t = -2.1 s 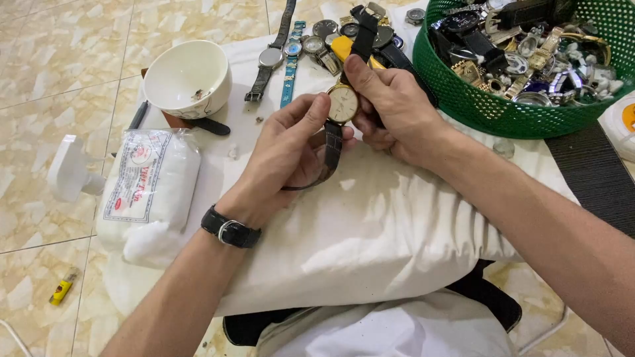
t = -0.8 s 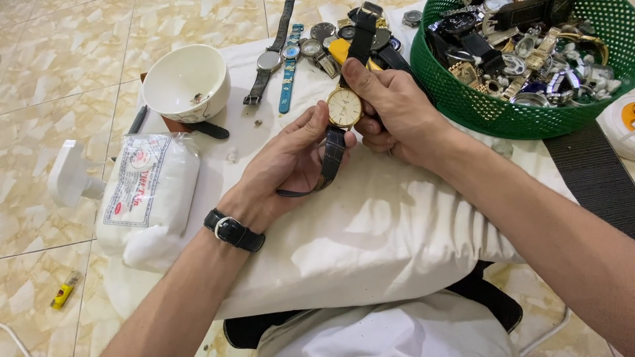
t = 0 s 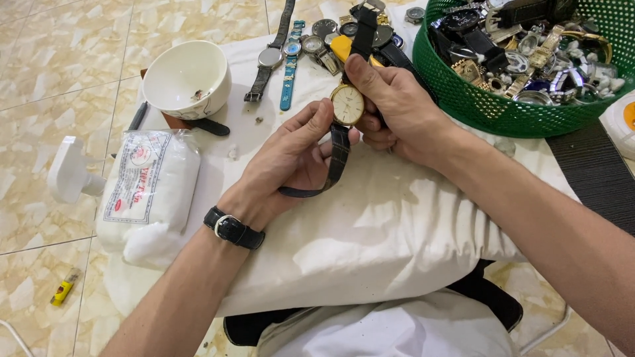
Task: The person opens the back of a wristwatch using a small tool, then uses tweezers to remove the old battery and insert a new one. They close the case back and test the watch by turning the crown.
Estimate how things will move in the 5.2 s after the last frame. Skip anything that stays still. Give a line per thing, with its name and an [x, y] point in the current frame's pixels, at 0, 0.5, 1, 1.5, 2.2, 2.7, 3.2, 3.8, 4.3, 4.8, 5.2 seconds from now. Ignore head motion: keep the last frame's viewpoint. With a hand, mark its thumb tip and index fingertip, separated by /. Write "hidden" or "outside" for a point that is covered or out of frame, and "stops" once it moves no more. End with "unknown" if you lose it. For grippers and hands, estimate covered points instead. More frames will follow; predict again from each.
gold wristwatch with black strap: [347, 105] [346, 104] [345, 108] [342, 109] [343, 106] [333, 105] [321, 127] [328, 129] [328, 128] [331, 127] [334, 125]
silver metal tweezers: hidden hidden hidden hidden hidden [371, 105] [366, 89] [368, 81] [353, 83] [365, 76] [363, 93]
left hand: [323, 108]/[340, 107] [322, 106]/[341, 107] [322, 107]/[341, 105] [328, 118]/[341, 106] [309, 90]/[337, 104] [328, 124]/[328, 118] [331, 140]/[321, 129] [321, 150]/[323, 130] [339, 161]/[328, 133] [334, 138]/[330, 126] [336, 143]/[333, 129]
right hand: [355, 61]/[364, 111] [356, 61]/[361, 110] [354, 65]/[354, 111] [352, 65]/[352, 110] [356, 61]/[361, 110] [346, 75]/[350, 98] [352, 108]/[355, 112] [355, 101]/[359, 105] [345, 98]/[352, 104] [345, 94]/[363, 111] [371, 66]/[384, 75]

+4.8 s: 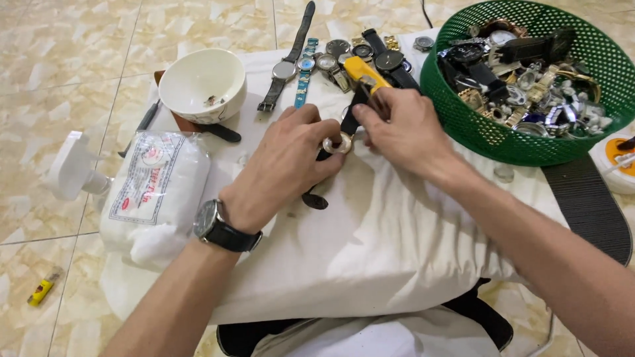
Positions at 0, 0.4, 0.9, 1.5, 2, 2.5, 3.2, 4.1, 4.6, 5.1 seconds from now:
silver metal tweezers: [373, 99] [370, 115] [365, 134] [364, 138] stops
left hand: [339, 155]/[336, 142] [341, 159]/[339, 145] [341, 159]/[337, 144] [341, 159]/[337, 145] [341, 160]/[336, 144] [340, 160]/[336, 145] [341, 160]/[337, 139] [336, 145]/[338, 137] stops
right hand: [353, 114]/[368, 131] [380, 92]/[390, 100] [375, 138]/[376, 133] [375, 141]/[374, 137] stops

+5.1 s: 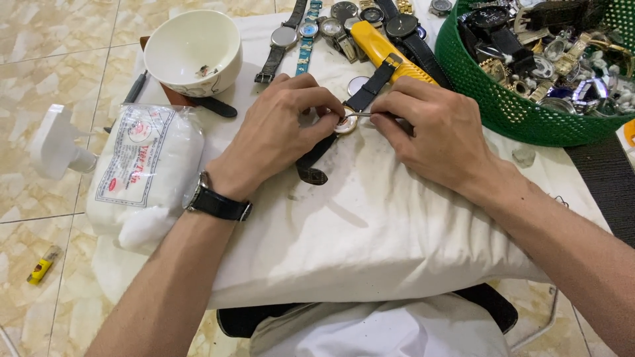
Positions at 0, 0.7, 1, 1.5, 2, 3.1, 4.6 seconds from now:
gold wristwatch with black strap: [343, 121] [342, 120] [341, 120] [341, 119] [339, 116] [333, 99] [333, 100]
silver metal tweezers: [368, 114] [368, 114] [367, 115] [366, 114] [361, 109] [351, 86] [349, 87]
left hand: [334, 118]/[339, 119] [345, 133]/[341, 117] [344, 139]/[341, 110] [344, 132]/[340, 108] [342, 126]/[345, 103] [328, 94]/[322, 92] [326, 93]/[320, 94]
right hand: [378, 117]/[376, 112] [378, 116]/[373, 112] [378, 117]/[373, 110] [377, 115]/[371, 110] [377, 107]/[371, 107] [369, 78]/[361, 66] [368, 81]/[359, 68]

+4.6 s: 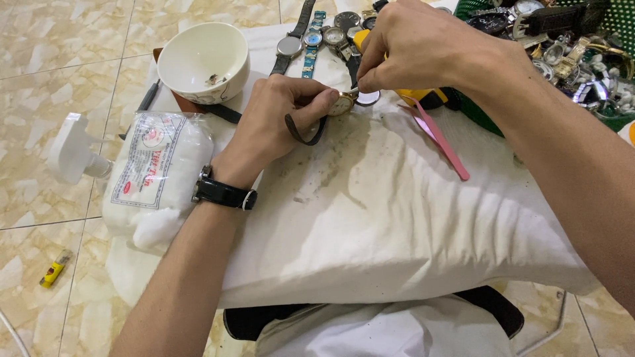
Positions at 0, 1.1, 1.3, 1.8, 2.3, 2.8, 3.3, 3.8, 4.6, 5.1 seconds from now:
gold wristwatch with black strap: [339, 103] [339, 104] [339, 104] [339, 105] [339, 102] [335, 103] [343, 70] [348, 72] [338, 59] [337, 66]
silver metal tweezers: [355, 90] [356, 91] [356, 91] [356, 92] [361, 52] [356, 89] [371, 44] [375, 38] [367, 46] [356, 55]
left hand: [332, 97]/[327, 97] [335, 98]/[328, 101] [334, 97]/[328, 99] [335, 98]/[330, 99] [333, 99]/[329, 103] [329, 95]/[330, 105] [325, 71]/[339, 86] [328, 79]/[348, 73] [328, 77]/[334, 52] [345, 88]/[343, 65]
right hand: [373, 85]/[365, 72] [375, 85]/[364, 73] [375, 86]/[364, 74] [374, 85]/[362, 72] [369, 59]/[369, 49] [358, 111]/[356, 96] [353, 60]/[347, 52] [359, 57]/[353, 55] [346, 59]/[352, 53] [348, 68]/[343, 70]

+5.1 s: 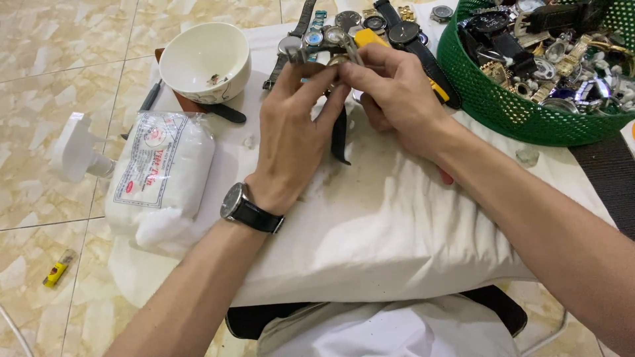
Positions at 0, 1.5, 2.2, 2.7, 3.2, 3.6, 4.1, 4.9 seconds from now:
gold wristwatch with black strap: [336, 67] [343, 88] [335, 91] [331, 92] [324, 95] [323, 94] [302, 73] [308, 80]
silver metal tweezers: [355, 57] [366, 62] [359, 66] [355, 69] [352, 72] [354, 73] [370, 62] [360, 67]
left hand: [345, 89]/[342, 67] [329, 81]/[319, 70] [328, 86]/[322, 74] [322, 89]/[317, 76] [319, 87]/[309, 79] [316, 86]/[311, 82] [297, 70]/[316, 70] [287, 69]/[321, 70]
right hand: [347, 70]/[342, 72] [353, 59]/[342, 81] [346, 70]/[342, 86] [342, 77]/[334, 93] [340, 84]/[337, 99] [343, 85]/[331, 91] [357, 63]/[332, 66] [344, 65]/[323, 65]

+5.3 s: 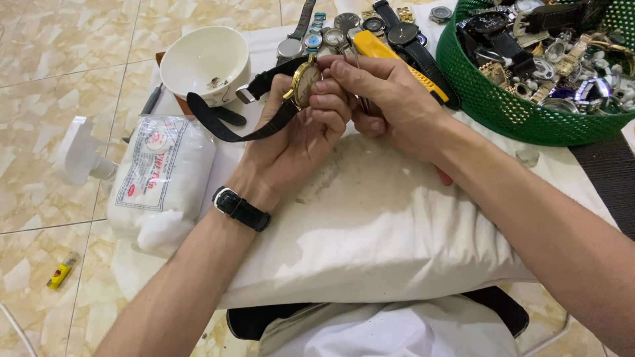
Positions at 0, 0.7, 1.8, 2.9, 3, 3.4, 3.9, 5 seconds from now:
gold wristwatch with black strap: [306, 83] [317, 84] [326, 91] [336, 90] [334, 90] [336, 90] stops
silver metal tweezers: [357, 69] [359, 67] [371, 67] [375, 58] [373, 58] [376, 59] [378, 57] [381, 59]
left hand: [287, 72]/[320, 70] [305, 78]/[326, 79] [307, 83]/[346, 95] [316, 81]/[343, 86] [316, 82]/[342, 84] [313, 83]/[343, 86] [316, 84]/[344, 85] [316, 82]/[346, 90]
right hand: [341, 69]/[321, 69] [340, 70]/[329, 81] [344, 76]/[348, 89] [352, 76]/[351, 80] [349, 76]/[350, 81] [351, 76]/[355, 84] stops

